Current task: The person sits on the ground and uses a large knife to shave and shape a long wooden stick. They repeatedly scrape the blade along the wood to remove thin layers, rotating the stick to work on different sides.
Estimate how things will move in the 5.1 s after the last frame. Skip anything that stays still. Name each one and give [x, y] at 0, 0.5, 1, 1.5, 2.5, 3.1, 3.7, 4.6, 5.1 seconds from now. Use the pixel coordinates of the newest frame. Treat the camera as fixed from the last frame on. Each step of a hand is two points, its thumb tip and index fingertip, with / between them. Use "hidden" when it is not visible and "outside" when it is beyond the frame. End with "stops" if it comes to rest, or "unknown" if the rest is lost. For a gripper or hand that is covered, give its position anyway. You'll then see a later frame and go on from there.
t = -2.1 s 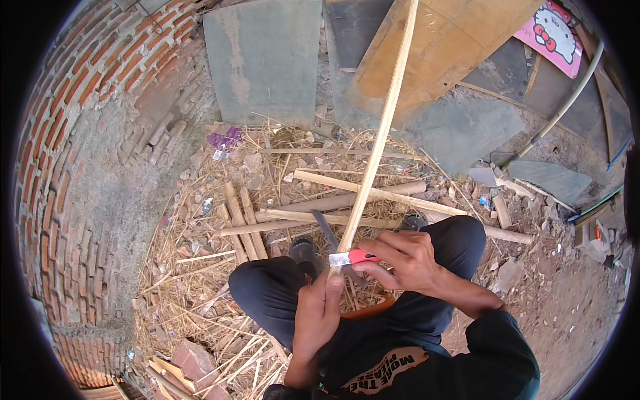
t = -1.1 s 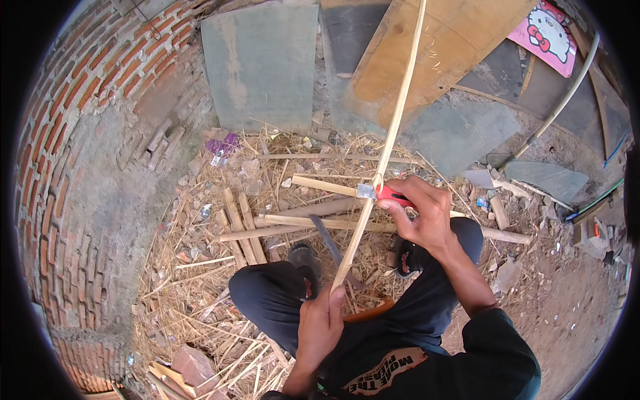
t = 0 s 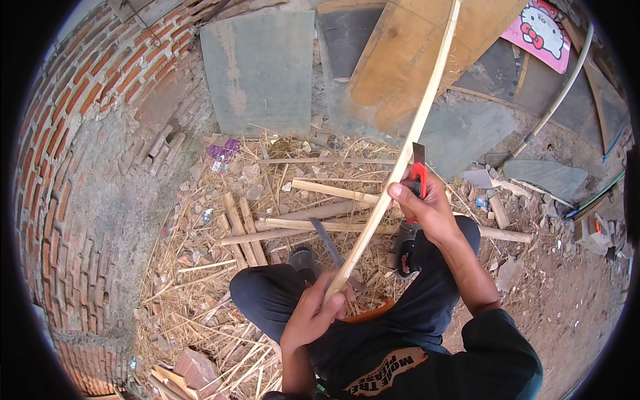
long pale bamboo strip: [398, 172] [388, 166] [385, 166] [389, 169] [381, 181] [367, 211] [366, 198] [377, 184] [379, 186]
red utility knife: [418, 180] [373, 255] [363, 261] [398, 209] [419, 122] [491, 110] [405, 207] [369, 259] [383, 239]
left hand: [342, 285]/[351, 287] [358, 273]/[349, 273] [354, 268]/[349, 269] [348, 271]/[346, 284] [337, 299]/[332, 304] [312, 327]/[311, 334] [351, 269]/[342, 262] [358, 262]/[352, 254] [353, 269]/[351, 266]
right hand: [393, 185]/[388, 188] [369, 269]/[371, 243] [360, 272]/[363, 249] [390, 219]/[396, 202] [414, 123]/[417, 118] [488, 101]/[484, 112] [396, 215]/[399, 201] [367, 267]/[366, 246] [376, 248]/[377, 228]

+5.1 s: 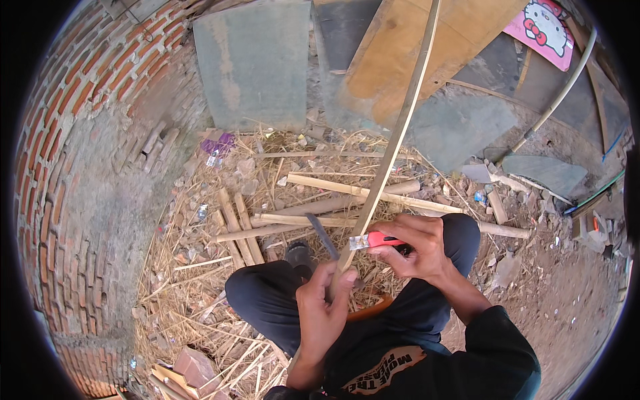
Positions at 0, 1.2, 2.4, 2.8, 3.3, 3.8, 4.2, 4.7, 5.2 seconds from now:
long pale bamboo strip: [378, 185] [390, 201] [347, 214] [288, 217] [256, 246] [246, 252] [230, 245] [249, 241] [278, 223]
red utility knife: [382, 240] [445, 109] [456, 82] [428, 121] hidden hidden hidden hidden hidden
left hand: [351, 271]/[349, 268] [340, 313]/[338, 312] [275, 320]/[269, 318] [236, 305]/[229, 308] [220, 291]/[214, 296] [242, 252]/[234, 262] [218, 249]/[212, 261] [201, 282]/[205, 296] [223, 300]/[223, 306]
right hand: [375, 249]/[376, 229] [436, 110]/[438, 104] [457, 80]/[444, 85] [425, 111]/[412, 120] [431, 223]/[433, 224] [451, 227]/[445, 224] [478, 180]/[476, 177] [345, 286]/[354, 277] [347, 284]/[354, 276]

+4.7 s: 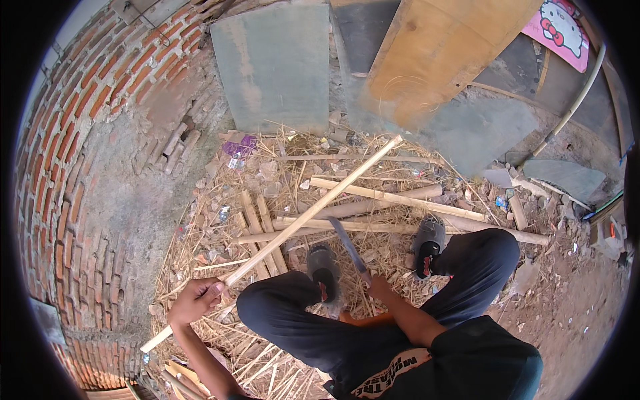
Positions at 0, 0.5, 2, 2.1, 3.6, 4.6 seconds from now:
long pale bamboo strip: [272, 245] [302, 228] [319, 251] [320, 252] [373, 243] [344, 258]
large steel machete: [351, 250] [352, 252] [384, 120] [386, 117] [346, 200] [420, 107]
left hand: [223, 285]/[226, 299] [244, 303]/[244, 308] [253, 345]/[247, 344] [254, 345]/[247, 346] [354, 288]/[345, 292] [323, 306]/[324, 315]
right hand: [365, 290]/[375, 281] [367, 287]/[374, 280] [383, 192]/[387, 191] [384, 191]/[386, 189] [424, 223]/[421, 205] [445, 171]/[450, 172]

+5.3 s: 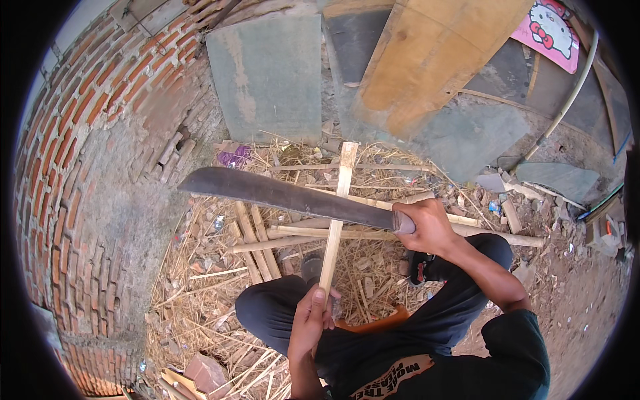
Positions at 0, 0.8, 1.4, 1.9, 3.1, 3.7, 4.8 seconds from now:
long pale bamboo strip: [332, 250] [344, 253] [349, 255] [352, 252] [340, 247] [356, 252] [360, 254]
large steel machete: [310, 202] [313, 206] [338, 158] [333, 179] [316, 162] [313, 208] [360, 141]
left hand: [318, 289]/[337, 300] [334, 299]/[325, 302] [324, 316]/[331, 324] [316, 314]/[315, 333] [302, 318]/[308, 337] [322, 316]/[312, 317] [318, 318]/[321, 334]
right hand: [397, 229]/[395, 218] [401, 226]/[392, 213] [415, 198]/[411, 185] [412, 202]/[410, 193] [412, 220]/[410, 208] [413, 219]/[407, 207] [428, 214]/[427, 205]

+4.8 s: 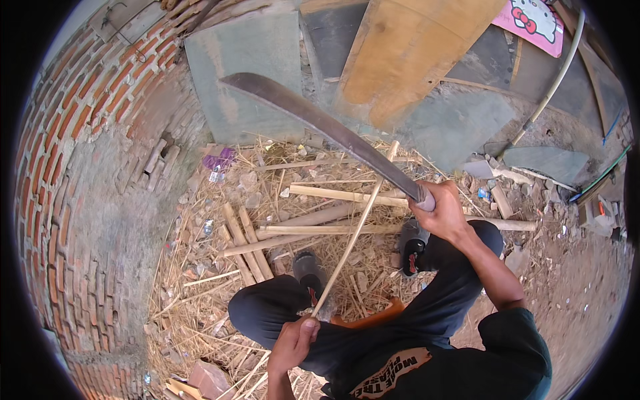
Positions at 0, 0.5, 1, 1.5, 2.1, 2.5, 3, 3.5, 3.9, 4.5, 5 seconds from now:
long pale bamboo strip: [348, 250] [349, 253] [334, 260] [337, 247] [365, 256] [349, 254] [359, 256] [364, 254] [356, 243] [365, 239] [367, 242]
large steel machete: [340, 135] [342, 139] [410, 96] [407, 96] [437, 90] [424, 90] [433, 91] [440, 89] [315, 190] [312, 203] [336, 147]
left hand: [311, 317]/[315, 333] [317, 320]/[317, 322] [299, 333]/[295, 340] [291, 316]/[305, 337] [312, 323]/[323, 336] [319, 326]/[313, 330] [322, 323]/[318, 326] [328, 315]/[335, 319] [337, 296]/[334, 302] [341, 294]/[335, 297] [338, 309]/[333, 308]
right hand: [415, 205]/[413, 196] [412, 188]/[410, 182] [432, 160]/[439, 166] [417, 184]/[411, 178] [424, 171]/[405, 165] [417, 177]/[407, 171] [427, 178]/[413, 172] [420, 171]/[407, 173] [409, 229]/[408, 212] [405, 225]/[401, 213] [420, 185]/[419, 179]

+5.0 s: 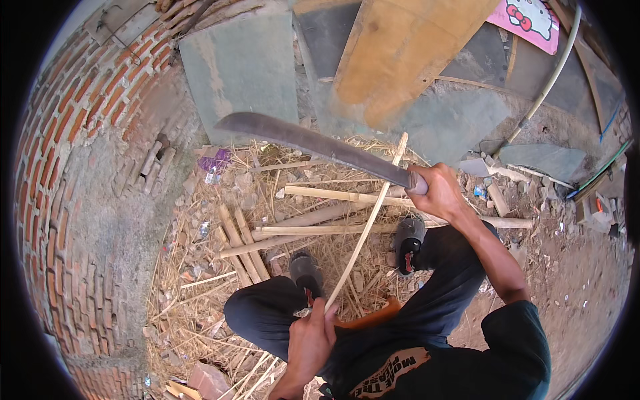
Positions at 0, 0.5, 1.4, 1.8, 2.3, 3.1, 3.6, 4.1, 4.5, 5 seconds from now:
long pale bamboo strip: [360, 243] [336, 241] [350, 219] [349, 223] [357, 239] [353, 238] [351, 241] [343, 236] [349, 228] [352, 216]
large steel machete: [328, 148] [386, 110] [270, 245] [275, 260] [296, 204] [290, 228] [295, 206] [353, 119] [380, 90] [280, 239]
left hand: [332, 310]/[327, 309] [308, 302]/[313, 308] [343, 268]/[337, 264] [343, 272]/[335, 272] [345, 282]/[342, 288] [343, 283]/[337, 291] [337, 294]/[332, 306] [318, 300]/[326, 315] [309, 298]/[317, 329] [337, 273]/[336, 283]
right hand: [413, 185]/[412, 179] [414, 184]/[422, 190] [366, 267]/[357, 248] [373, 254]/[365, 238] [387, 231]/[380, 217] [386, 241]/[381, 230] [390, 209]/[388, 202] [402, 185]/[411, 187] [407, 181]/[413, 187] [374, 260]/[366, 239]

